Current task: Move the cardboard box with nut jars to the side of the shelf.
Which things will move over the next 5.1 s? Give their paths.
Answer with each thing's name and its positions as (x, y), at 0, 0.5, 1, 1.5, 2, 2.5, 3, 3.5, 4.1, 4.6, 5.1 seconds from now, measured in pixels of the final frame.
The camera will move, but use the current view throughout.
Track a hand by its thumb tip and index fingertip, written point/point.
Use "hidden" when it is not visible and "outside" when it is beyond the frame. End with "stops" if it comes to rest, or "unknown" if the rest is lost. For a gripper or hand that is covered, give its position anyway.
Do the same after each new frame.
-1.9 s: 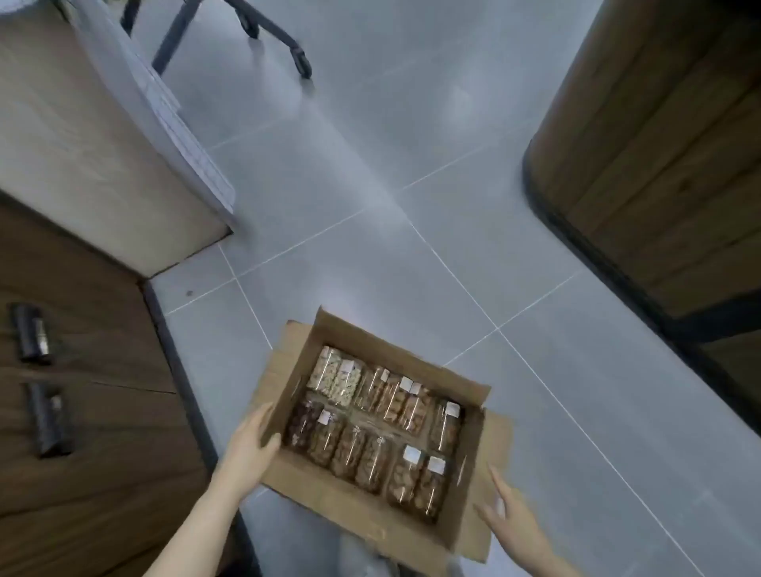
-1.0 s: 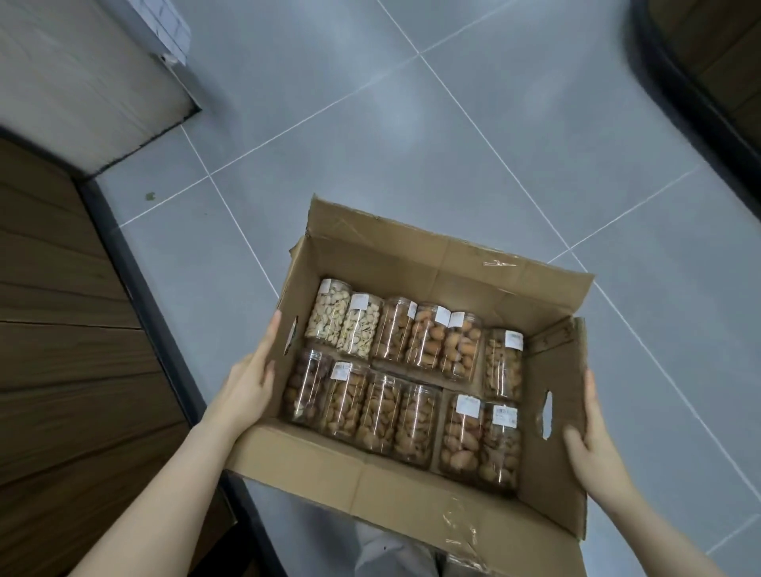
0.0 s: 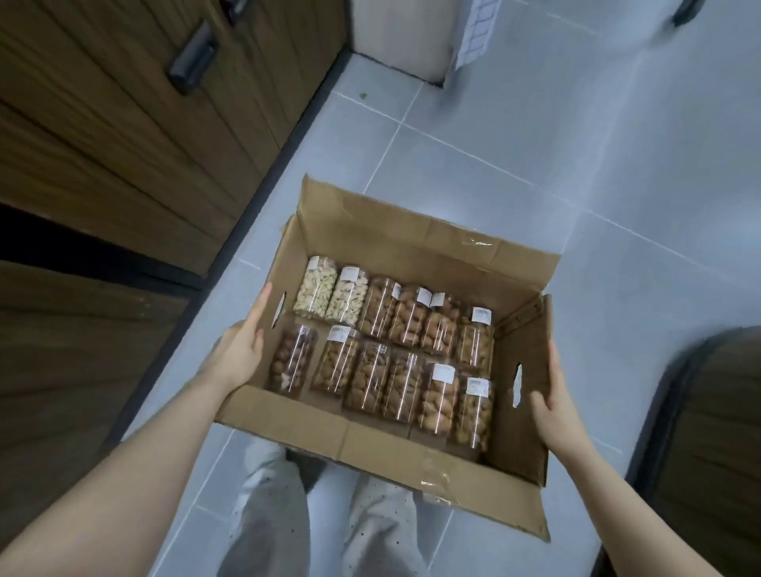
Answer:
open cardboard box: (392, 357) (317, 442) outside outside outside outside outside outside outside outside outside
clear jar of pistachios: (347, 296) (228, 424) outside outside outside outside outside outside outside outside outside
clear jar of pistachios: (315, 287) (204, 426) outside outside outside outside outside outside outside outside outside
clear jar of brown nuts: (379, 307) (275, 400) outside outside outside outside outside outside outside outside outside
clear jar of pecans: (410, 315) (308, 388) outside outside outside outside outside outside outside outside outside
clear jar of pecans: (440, 325) (339, 379) (213, 556) outside outside outside outside outside outside outside outside
clear jar of almonds: (476, 338) (370, 375) (232, 528) outside outside outside outside outside outside outside outside
left hand: (261, 330)/(265, 280) (168, 513)/(131, 472) outside outside outside outside outside outside outside outside outside
right hand: (538, 396)/(548, 338) (446, 389)/(418, 340) (287, 509)/(225, 486) outside outside outside outside outside outside outside outside

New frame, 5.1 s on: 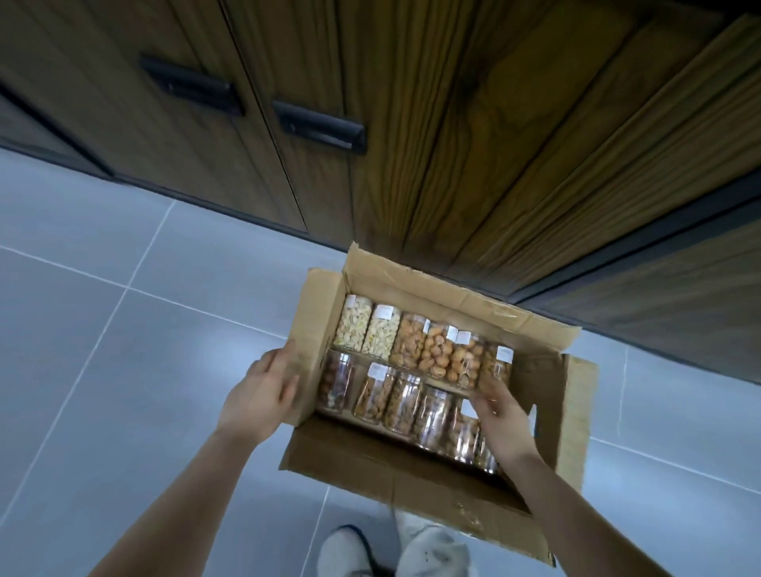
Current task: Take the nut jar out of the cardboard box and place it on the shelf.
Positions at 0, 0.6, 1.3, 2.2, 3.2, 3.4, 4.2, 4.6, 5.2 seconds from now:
clear jar of pistachios: (380, 332) (374, 324) (329, 325) (219, 355) hidden hidden hidden hidden hidden
left hand: (293, 371)/(290, 335) (316, 350)/(323, 319) (337, 342)/(296, 294) (238, 362)/(194, 333) unknown
right hand: (471, 392)/(478, 371) (362, 337)/(384, 310) (321, 367)/(351, 303) (340, 332)/(361, 294) unknown

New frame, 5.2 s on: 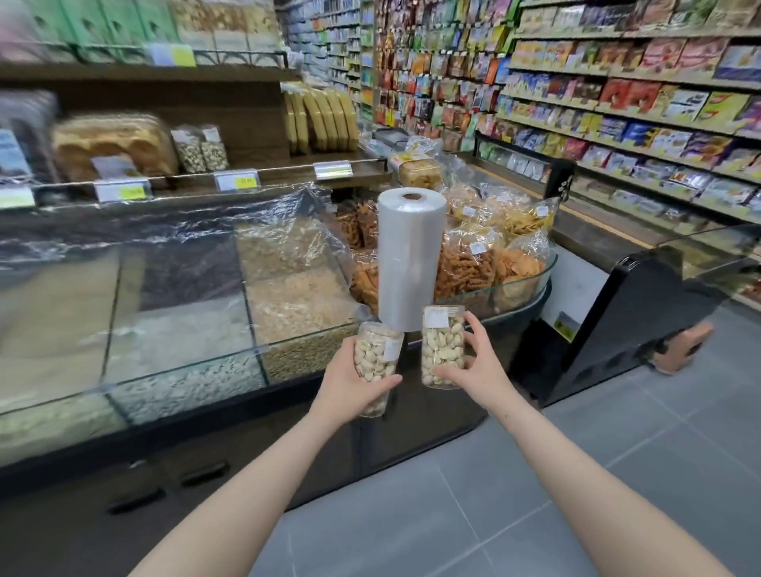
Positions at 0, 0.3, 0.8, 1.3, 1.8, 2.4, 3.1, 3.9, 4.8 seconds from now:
clear jar of pistachios: (376, 364) (230, 343) (139, 263) (191, 189) (188, 123) (201, 150) (187, 146) (167, 137) hidden
clear jar of pistachios: (442, 346) (304, 332) (225, 244) (236, 168) (240, 127) (231, 130) (211, 140) (195, 137) hidden
left hand: (401, 376)/(374, 341) (259, 344)/(234, 317) (161, 262)/(137, 253) (207, 191)/(185, 180) (202, 125)/(183, 98) (209, 149)/(198, 130) (178, 139)/(170, 122) (250, 198)/(253, 190) outside/(482, 576)
right hand: (431, 369)/(458, 309) (300, 355)/(337, 290) (231, 270)/(266, 214) (234, 191)/(255, 154) (241, 149)/(258, 116) (236, 153)/(251, 110) (213, 162)/(218, 130) (276, 211)/(278, 205) outside

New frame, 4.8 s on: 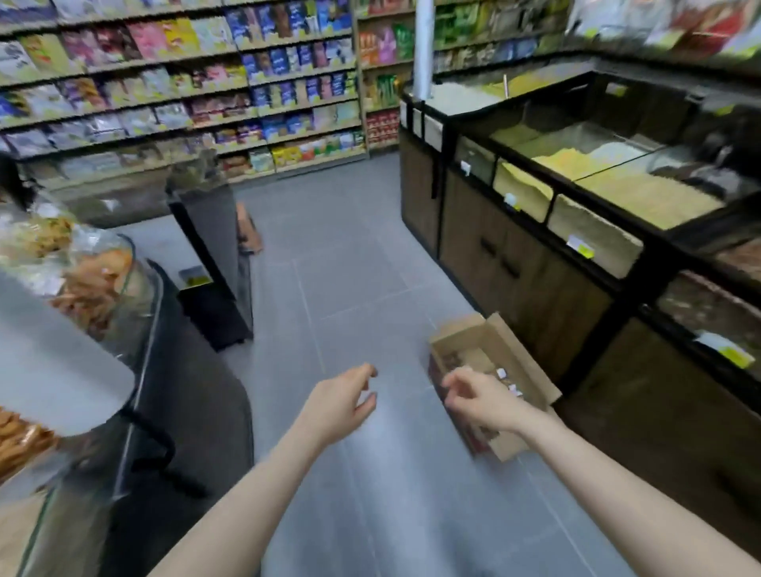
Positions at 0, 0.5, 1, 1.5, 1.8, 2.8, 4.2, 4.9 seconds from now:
clear jar of brown nuts: hidden (491, 377) (491, 377) (491, 377) (491, 377) (490, 367) (484, 333) (524, 264)
clear jar of pecans: hidden (500, 390) (500, 390) (500, 390) (500, 390) (500, 390) (500, 361) (526, 338)
left hand: (375, 385)/(376, 362) (484, 334)/(481, 323) (426, 267)/(431, 262) (468, 270)/(476, 267) (479, 272)/(485, 270) (463, 334)/(470, 329) (492, 332)/(493, 317) (525, 255)/(540, 250)
right hand: (447, 400)/(443, 390) (579, 368)/(574, 360) (522, 321)/(523, 320) (519, 341)/(524, 339) (510, 324)/(517, 327) (480, 363)/(501, 357) (493, 352)/(516, 345) (506, 306)/(548, 310)

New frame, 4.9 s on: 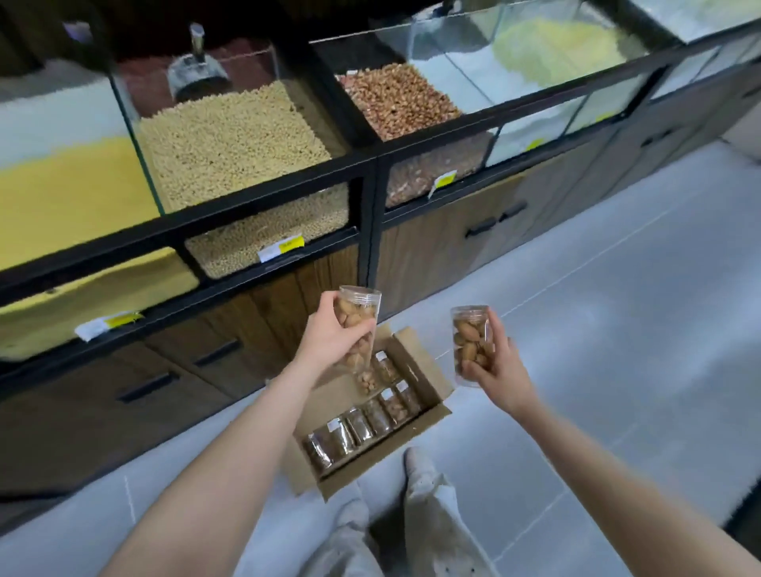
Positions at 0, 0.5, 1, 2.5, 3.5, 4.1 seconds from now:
clear jar of brown nuts: (356, 326) (620, 344) outside hidden hidden hidden
clear jar of pecans: (473, 345) outside outside hidden hidden hidden
left hand: (377, 322)/(349, 298) (689, 363)/(660, 317) outside unknown
right hand: (467, 364)/(488, 310) outside outside unknown

